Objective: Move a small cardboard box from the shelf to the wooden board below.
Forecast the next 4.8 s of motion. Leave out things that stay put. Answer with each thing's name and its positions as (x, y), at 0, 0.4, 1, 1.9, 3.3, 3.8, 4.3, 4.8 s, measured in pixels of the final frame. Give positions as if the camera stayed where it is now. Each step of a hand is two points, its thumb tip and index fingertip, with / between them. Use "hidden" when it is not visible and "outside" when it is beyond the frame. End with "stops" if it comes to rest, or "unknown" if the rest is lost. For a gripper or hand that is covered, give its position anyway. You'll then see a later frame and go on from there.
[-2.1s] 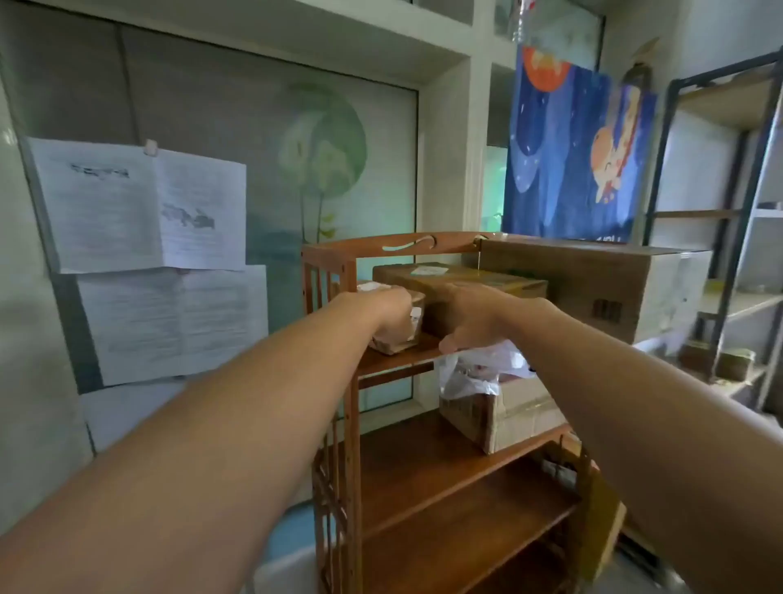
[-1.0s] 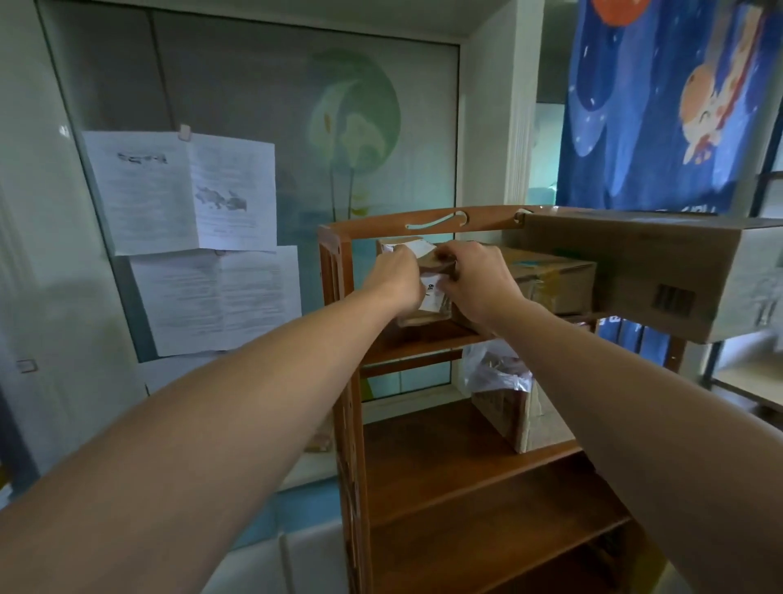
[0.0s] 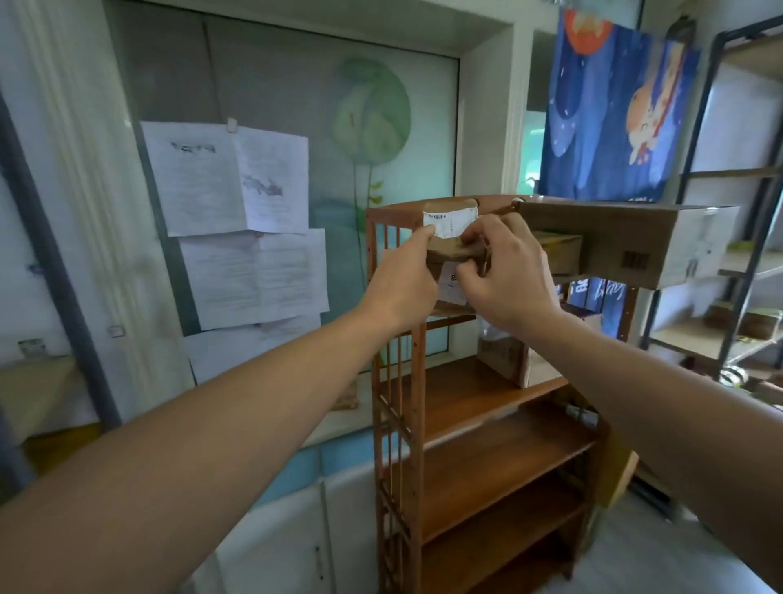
small narrow cardboard box with white label: (454, 251) (337, 267) (185, 307) outside hidden hidden hidden hidden
left hand: (424, 264)/(433, 221) (296, 282)/(321, 243) (143, 330)/(146, 262) outside unknown
right hand: (456, 259)/(463, 238) (347, 276)/(352, 245) (204, 317)/(201, 282) outside unknown

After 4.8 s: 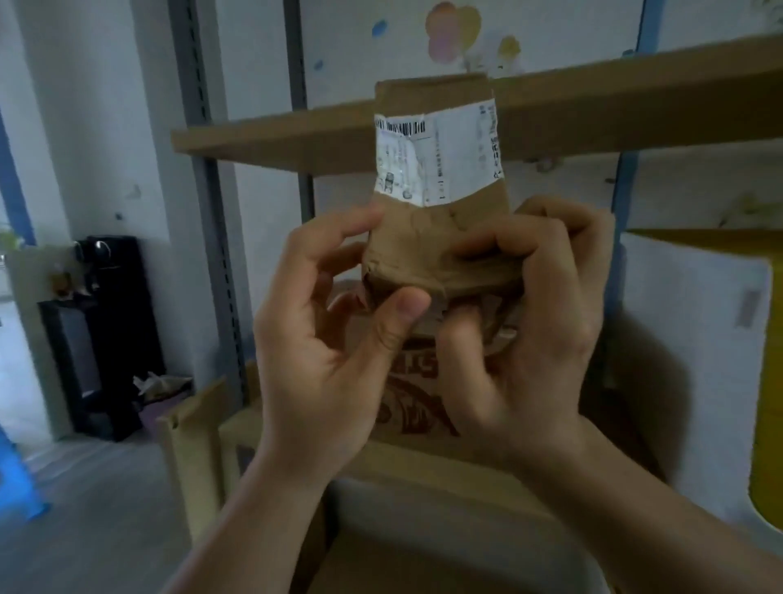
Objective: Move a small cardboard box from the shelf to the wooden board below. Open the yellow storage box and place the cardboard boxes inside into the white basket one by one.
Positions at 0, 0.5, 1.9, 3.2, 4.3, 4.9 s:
small narrow cardboard box with white label: (440, 214) (503, 590) outside outside outside outside
left hand: (418, 280)/(384, 208) outside outside outside outside outside
right hand: (450, 282)/(465, 238) outside outside outside outside outside

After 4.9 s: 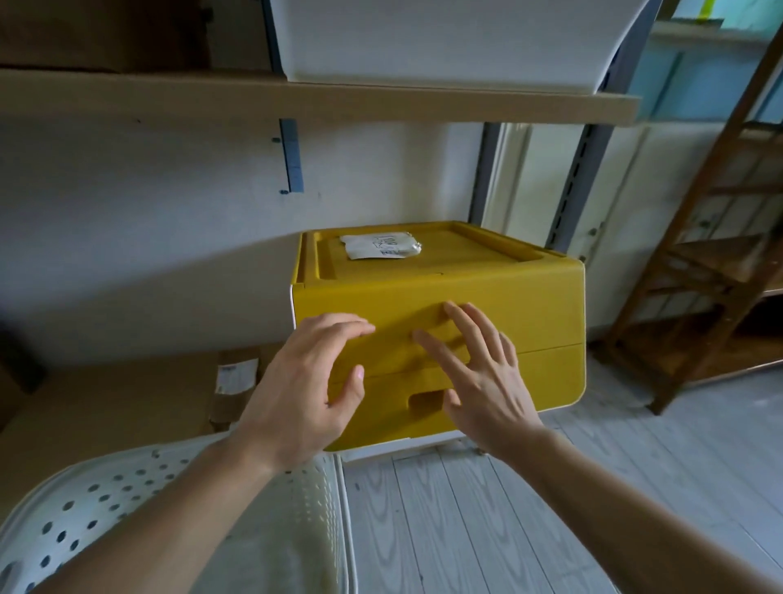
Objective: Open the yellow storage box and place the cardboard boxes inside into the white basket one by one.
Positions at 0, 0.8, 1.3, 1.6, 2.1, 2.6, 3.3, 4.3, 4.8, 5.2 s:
yellow storage box lid: (440, 349) (451, 300) (445, 258) (446, 255) (443, 246) (442, 243) (472, 244) stops
larger cardboard box with blue-marked shipping label: hidden (395, 355) (395, 355) (395, 355) (395, 355) (395, 355) (395, 355) (390, 342) (412, 361) (391, 431)
left hand: (364, 366)/(372, 330) (344, 349)/(281, 274) (310, 350)/(306, 365) (312, 348)/(307, 362) (312, 350)/(305, 368) (312, 347)/(306, 361) (323, 356)/(315, 309) (400, 365)/(342, 317) (399, 371)/(354, 321) (365, 396)/(329, 338)
right hand: (449, 384)/(423, 329) (477, 302)/(469, 251) (455, 263)/(452, 231) (448, 260)/(445, 219) (459, 241)/(464, 239) (437, 274)/(439, 246) (452, 356)/(446, 302) (444, 357)/(434, 313) (439, 335)/(460, 304) (435, 335)/(484, 291)

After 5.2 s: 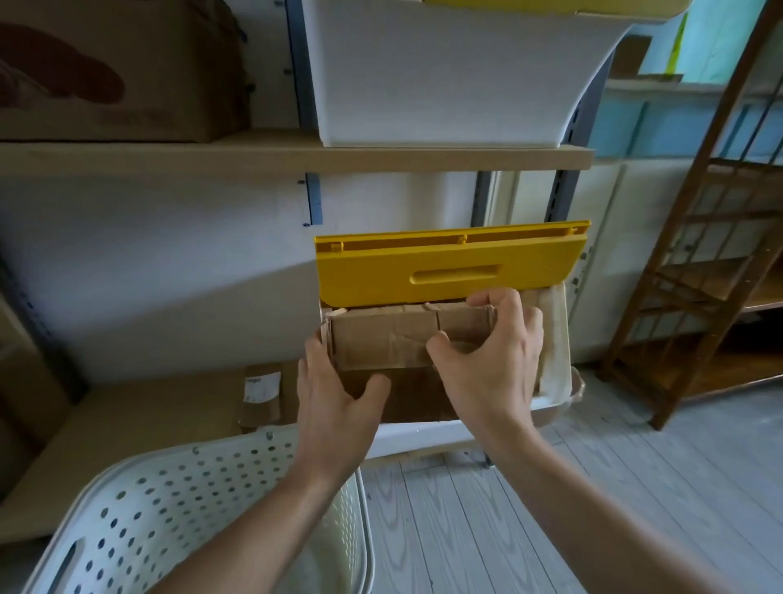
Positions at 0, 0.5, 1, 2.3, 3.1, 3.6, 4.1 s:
larger cardboard box with blue-marked shipping label: (404, 358) (289, 351) (158, 351) (169, 344) (185, 342) (221, 316) (213, 341)
left hand: (382, 377)/(353, 336) (253, 393)/(207, 331) (49, 367)/(52, 338) (37, 375)/(51, 316) (149, 343)/(103, 302) (135, 320)/(147, 290) (162, 336)/(190, 320)
right hand: (435, 331)/(471, 296) (336, 332)/(375, 288) (214, 323)/(249, 289) (234, 331)/(241, 331) (273, 313)/(248, 314) (235, 321)/(217, 328) (242, 315)/(228, 303)

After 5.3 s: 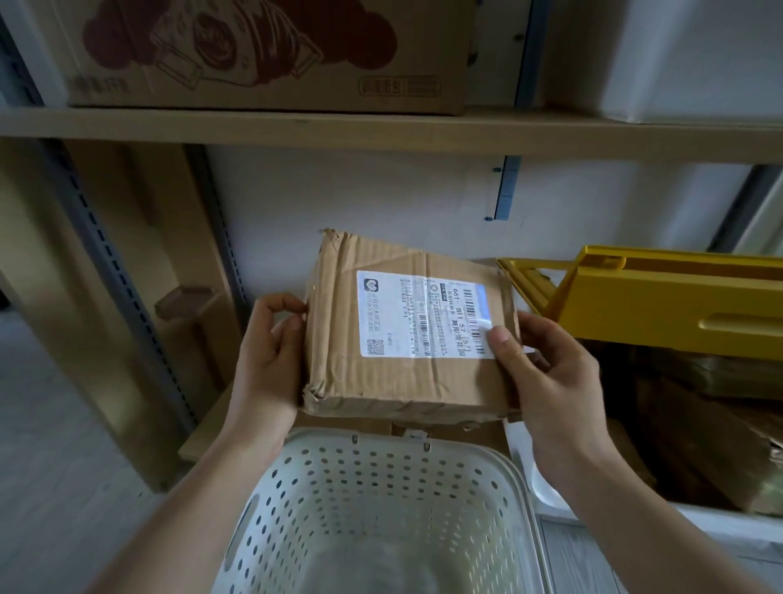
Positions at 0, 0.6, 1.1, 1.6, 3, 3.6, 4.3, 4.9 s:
larger cardboard box with blue-marked shipping label: (414, 328) (395, 342) (428, 314) (420, 346) (337, 535) (334, 560) (333, 584) outside
left hand: (298, 311)/(312, 311) (304, 318)/(305, 301) (342, 351)/(364, 327) (364, 344)/(358, 330) (317, 512)/(309, 499) (311, 565)/(314, 552) (309, 578)/(311, 544) (346, 539)/(352, 516)
right hand: (496, 330)/(500, 310) (487, 384)/(485, 293) (520, 317)/(519, 301) (476, 342)/(492, 281) (375, 524)/(383, 486) (361, 554)/(366, 516) (365, 590)/(376, 546) (371, 554)/(369, 517)

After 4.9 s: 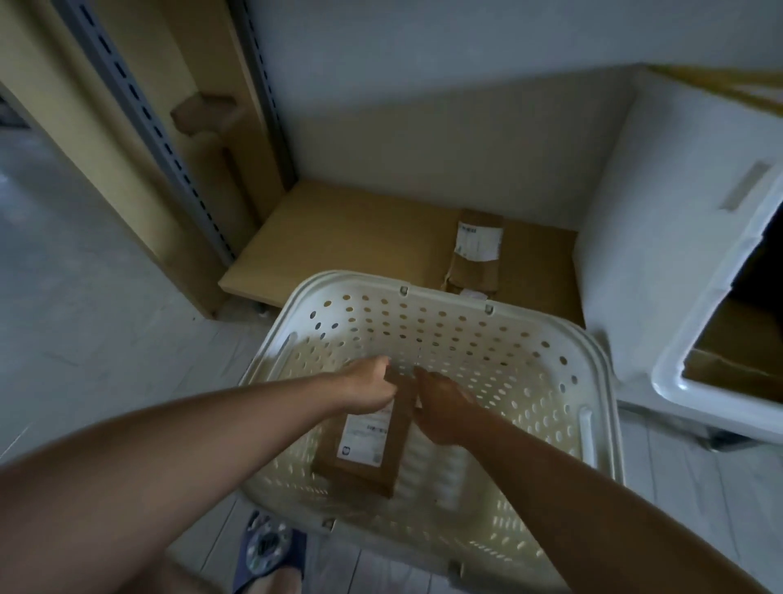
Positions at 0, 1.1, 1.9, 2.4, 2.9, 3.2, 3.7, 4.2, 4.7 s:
small cardboard box wrapped in clear tape: (782, 349) (782, 349) (782, 349) (782, 349) (766, 336) (768, 329) outside outside (649, 83)
left hand: (389, 386)/(395, 365) (551, 247)/(596, 182) outside outside (775, 320)/(687, 301) outside/(700, 267) outside outside (539, 226)/outside
right hand: (412, 401)/(412, 368) (627, 327)/(649, 196) outside outside outside outside outside outside outside

